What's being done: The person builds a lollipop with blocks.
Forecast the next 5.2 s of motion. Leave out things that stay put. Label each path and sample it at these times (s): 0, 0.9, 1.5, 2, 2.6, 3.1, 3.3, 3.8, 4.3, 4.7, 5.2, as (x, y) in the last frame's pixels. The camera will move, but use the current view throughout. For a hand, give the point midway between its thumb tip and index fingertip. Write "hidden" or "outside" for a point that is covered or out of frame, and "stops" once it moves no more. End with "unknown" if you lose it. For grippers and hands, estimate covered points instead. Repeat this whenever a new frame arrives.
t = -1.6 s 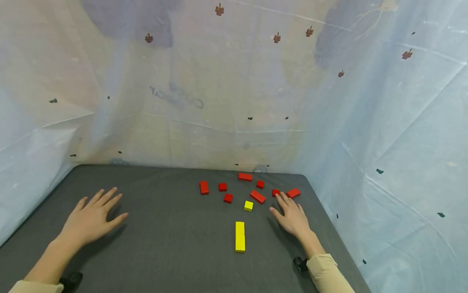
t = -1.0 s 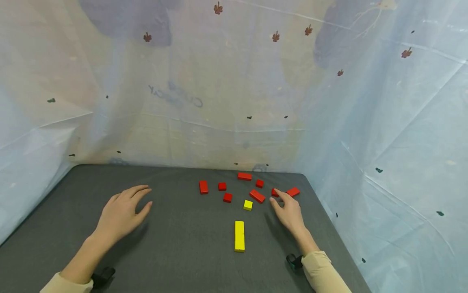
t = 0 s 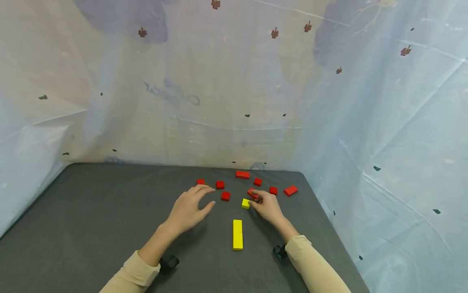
long yellow block: (238, 235) (238, 235) (238, 235) (231, 234) (203, 233) (190, 242) stops
small yellow square block: (246, 203) (246, 203) (246, 204) (243, 200) (220, 198) (206, 208) (202, 213) (194, 219) (191, 220) stops
left hand: (211, 199) (237, 230) (238, 238) (230, 235) (202, 235) (189, 244) (188, 245) (183, 247) stops
right hand: (247, 198) (243, 205) (243, 205) (239, 202) (217, 200) (202, 210) (198, 215) (190, 221) stops

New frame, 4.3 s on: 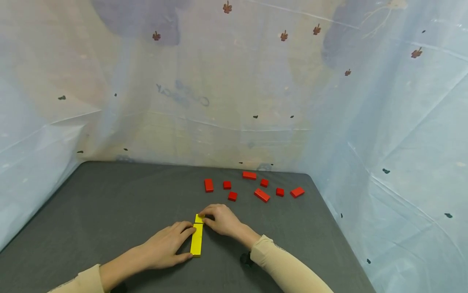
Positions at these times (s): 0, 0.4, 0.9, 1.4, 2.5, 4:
red rectangular block: (262, 195) (262, 195) (262, 195) (262, 195) (261, 195) (240, 188)
right hand: (197, 219) (196, 220) (196, 220) (206, 209) (262, 195) (238, 190)

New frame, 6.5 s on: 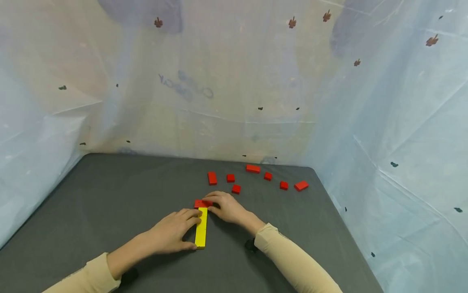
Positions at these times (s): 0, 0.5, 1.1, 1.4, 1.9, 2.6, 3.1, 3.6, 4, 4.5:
small red square block: (236, 189) (236, 189) (236, 189) (236, 189) (235, 189) (217, 189) (204, 195) (200, 197) stops
right hand: (202, 205) (225, 188) (234, 189) (234, 190) (233, 190) (214, 188) (201, 194) (197, 196) stops

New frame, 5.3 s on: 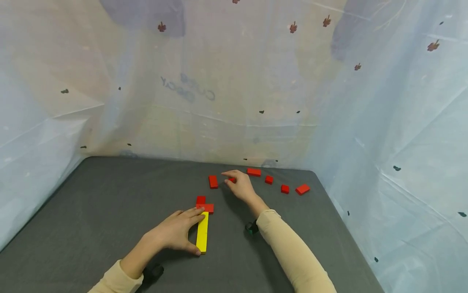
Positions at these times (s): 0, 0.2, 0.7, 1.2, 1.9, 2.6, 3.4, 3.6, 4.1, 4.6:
small red square block: (232, 181) (232, 181) (232, 182) (232, 182) (229, 183) (216, 192) (210, 200) stops
right hand: (220, 178) (224, 177) (227, 180) (228, 182) (225, 183) (212, 193) (206, 202) (206, 202) (206, 203) (207, 189)

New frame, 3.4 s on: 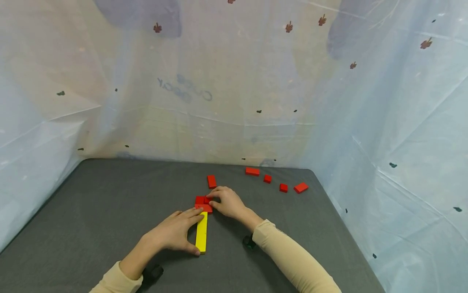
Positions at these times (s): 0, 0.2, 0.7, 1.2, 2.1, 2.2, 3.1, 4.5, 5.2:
red rectangular block: (211, 181) (211, 181) (211, 181) (211, 181) (212, 182) (212, 182) (205, 186) (191, 197) (191, 197)
right hand: (205, 202) (205, 202) (205, 202) (206, 189) (208, 183) (208, 183) (202, 185) (188, 197) (189, 193)

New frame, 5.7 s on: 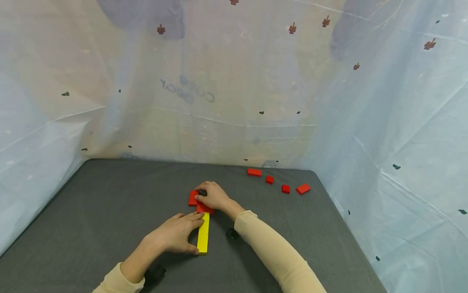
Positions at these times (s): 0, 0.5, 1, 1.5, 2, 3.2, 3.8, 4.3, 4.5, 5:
red rectangular block: (303, 189) (303, 189) (303, 189) (303, 189) (303, 189) (299, 185) (266, 180) (243, 189) (236, 191) (224, 197)
left hand: (198, 240) (199, 237) (198, 223) (199, 218) (201, 218) unknown
right hand: (191, 195) (195, 190) (234, 179) (281, 178) (298, 185) (295, 185) (261, 181) (238, 189) (231, 192) (219, 198)

